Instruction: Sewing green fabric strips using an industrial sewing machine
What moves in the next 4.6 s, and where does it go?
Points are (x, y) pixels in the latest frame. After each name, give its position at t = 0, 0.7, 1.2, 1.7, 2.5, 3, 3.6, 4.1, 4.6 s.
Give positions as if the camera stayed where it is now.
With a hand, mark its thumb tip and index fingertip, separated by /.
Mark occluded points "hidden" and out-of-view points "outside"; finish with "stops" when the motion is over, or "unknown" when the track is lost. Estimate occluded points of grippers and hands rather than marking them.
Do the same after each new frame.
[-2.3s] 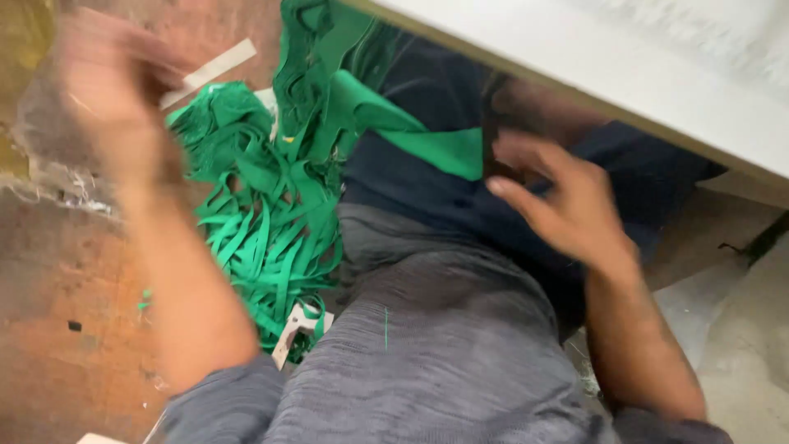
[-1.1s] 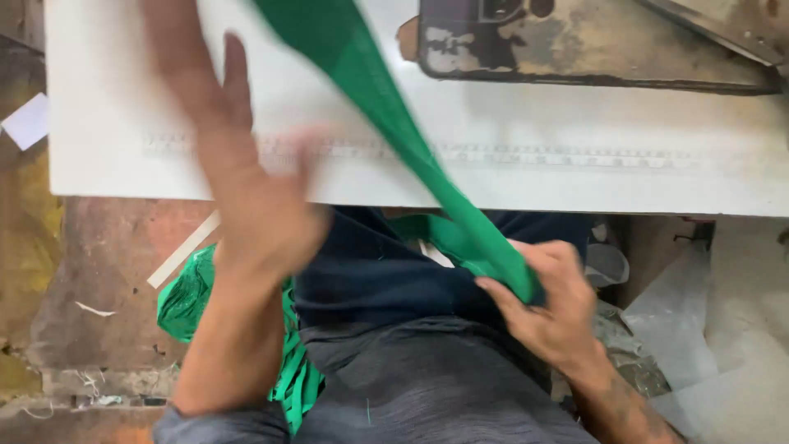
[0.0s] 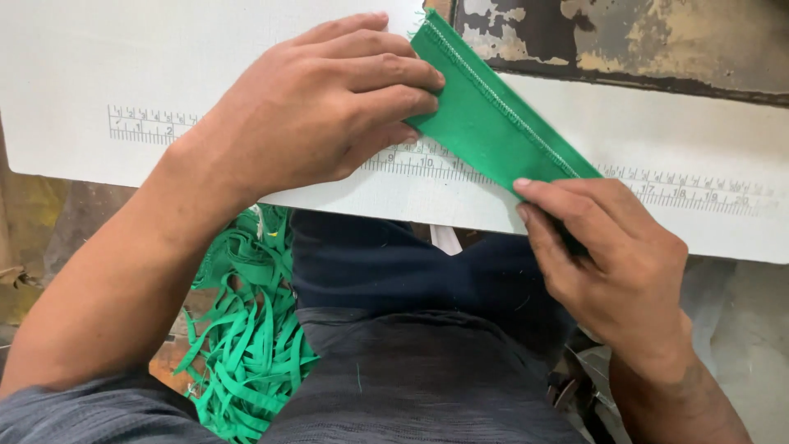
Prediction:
long green fabric strip with white stitching: (505, 136) (487, 119) (466, 135) (462, 170) (454, 142) (509, 132) (513, 173) (508, 188) (507, 179)
left hand: (426, 130)/(425, 109) (410, 112)/(400, 67) (415, 106)/(429, 31) unknown
right hand: (520, 205)/(521, 184) (530, 198)/(487, 165) (450, 230)/(443, 171) (433, 201)/(420, 134) (443, 214)/(463, 240) (448, 226)/(474, 160) (533, 271)/(554, 249) (490, 270)/(521, 268) (513, 193)/(516, 126)

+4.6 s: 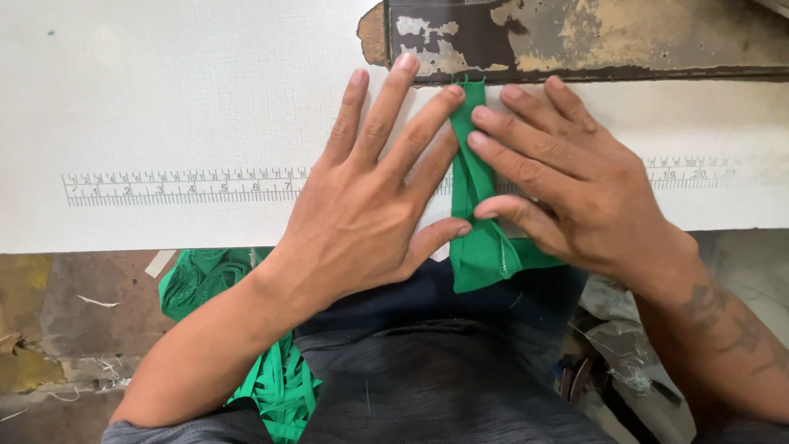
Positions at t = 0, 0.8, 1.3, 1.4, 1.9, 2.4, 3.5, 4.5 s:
long green fabric strip with white stitching: (475, 191) (479, 187) (480, 187) (479, 187) (488, 165) (503, 128) (508, 150) (496, 202)
left hand: (483, 226)/(464, 118) (487, 224)/(460, 126) (492, 226)/(467, 129) (490, 227)/(464, 134) (489, 177)/(477, 60) (500, 127)/(484, 6) (482, 127)/(475, 59) (477, 303)/(478, 279)
right hand: (483, 204)/(472, 141) (461, 198)/(473, 112) (461, 195)/(467, 112) (459, 196)/(468, 113) (460, 138)/(474, 40) (483, 89)/outside (536, 88)/(538, 24) (512, 311)/(532, 313)

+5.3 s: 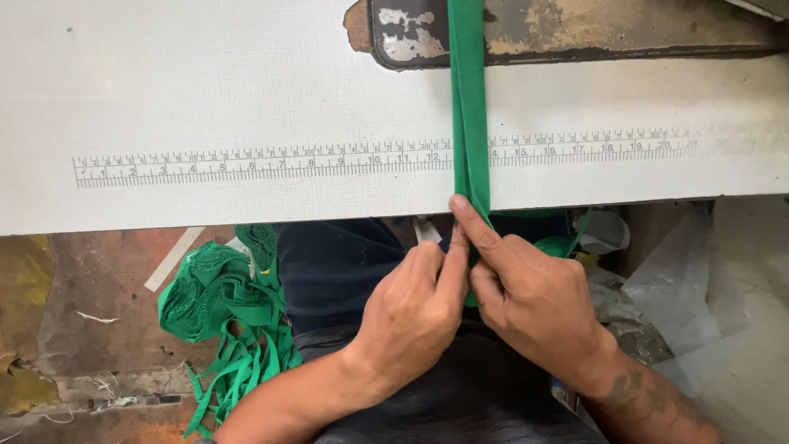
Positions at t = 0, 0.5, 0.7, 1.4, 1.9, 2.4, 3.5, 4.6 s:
long green fabric strip with white stitching: (471, 160) (468, 169) (468, 178) (468, 116) (469, 67) (464, 62) (473, 183) (476, 165)
left hand: (448, 257)/(463, 223) (449, 227)/(460, 179) (452, 241)/(460, 184) (448, 260)/(463, 190) (437, 199)/(460, 141) (428, 127)/(447, 63) (454, 260)/(442, 228) (457, 253)/(455, 236)
right hand: (490, 258)/(461, 204) (475, 312)/(484, 261) (529, 256)/(520, 229) (464, 218)/(457, 148) (464, 170)/(461, 91) (465, 95)/(455, 16) (496, 268)/(518, 263) (499, 262)/(474, 220)

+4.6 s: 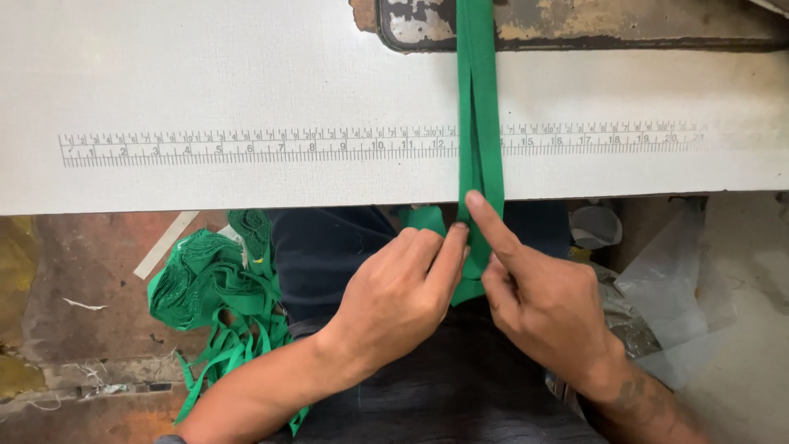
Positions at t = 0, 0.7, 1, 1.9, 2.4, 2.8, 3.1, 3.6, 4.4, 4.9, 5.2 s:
long green fabric strip with white stitching: (481, 154) (476, 172) (472, 117) (472, 73) (473, 63) (469, 70) (486, 104) (484, 175) (479, 177) (474, 161) (473, 149)
left hand: (459, 243)/(458, 226) (455, 236)/(470, 171) (451, 231)/(443, 184) (437, 221)/(457, 180) (426, 148)/(459, 109) (444, 125)/(456, 67) (511, 264)/(479, 236) (448, 265)/(429, 222) (460, 221)/(458, 193) (460, 229)/(467, 194) (447, 225)/(465, 200)
right hand: (500, 254)/(477, 211) (493, 287)/(502, 263) (481, 145)/(492, 52) (472, 182)/(459, 109) (478, 106)/(458, 33) (480, 53)/outside (506, 162)/(516, 88) (511, 252)/(520, 239) (503, 269)/(519, 262) (488, 275)/(501, 270) (532, 180)/(538, 162)

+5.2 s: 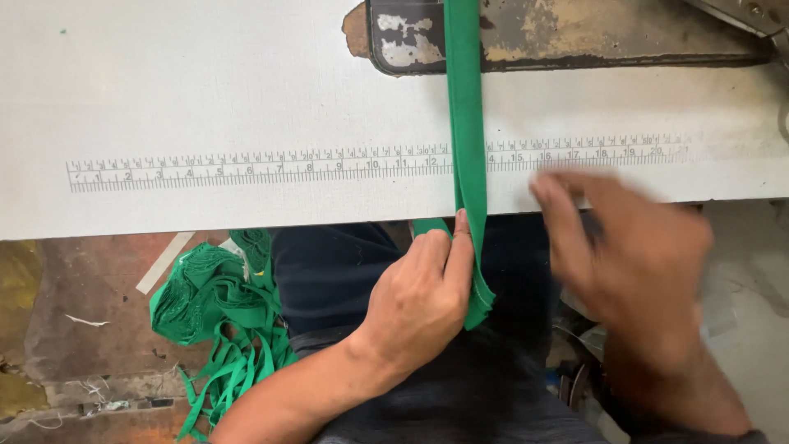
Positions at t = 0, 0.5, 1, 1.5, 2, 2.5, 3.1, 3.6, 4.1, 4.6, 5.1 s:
long green fabric strip with white stitching: (469, 166) (469, 142) (470, 145) (469, 118) (469, 118) (468, 87) (467, 79) (466, 92) (466, 188) (464, 174) (470, 172)
left hand: (445, 240)/(462, 216) (455, 223)/(457, 232) (433, 237)/(451, 207) (450, 193)/(462, 150) (440, 220)/(457, 177) (432, 213)/(453, 176) (420, 116)/(451, 77) (442, 190)/(460, 130) (487, 272)/(452, 257) (458, 280)/(458, 255) (453, 282)/(465, 249)
right hand: (525, 196)/(531, 179) (454, 186)/(457, 81) (446, 193)/(454, 91) (466, 179)/(472, 79) (456, 193)/(461, 94) (447, 199)/(459, 103) (449, 112)/(451, 1) (455, 176)/(482, 129) (445, 380)/(458, 321) (462, 255)/(485, 226) (478, 252)/(505, 223)

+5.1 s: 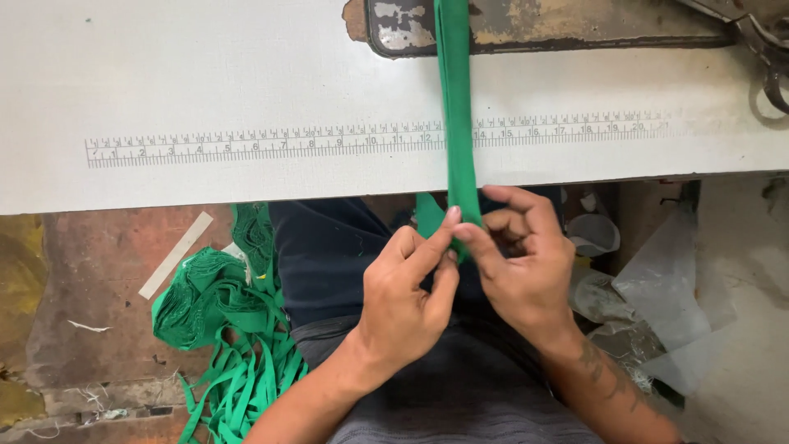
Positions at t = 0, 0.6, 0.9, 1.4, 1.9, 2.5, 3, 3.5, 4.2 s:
long green fabric strip with white stitching: (459, 142) (455, 128) (459, 126) (463, 113) (454, 98) (456, 91) (455, 68) (449, 56) (474, 151)
left hand: (446, 250)/(455, 213) (453, 253)/(450, 224) (449, 250)/(450, 211) (446, 177)/(459, 131) (429, 179)/(437, 147) (425, 190)/(448, 150) (415, 128)/(447, 97) (441, 101)/(437, 51) (445, 223)/(416, 184)
right hand: (468, 219)/(494, 192) (473, 203)/(498, 181) (468, 158)/(475, 148) (478, 156)/(490, 147) (455, 143)/(473, 79) (447, 186)/(441, 88) (446, 137)/(438, 41) (445, 85)/outside (496, 205)/(514, 201)

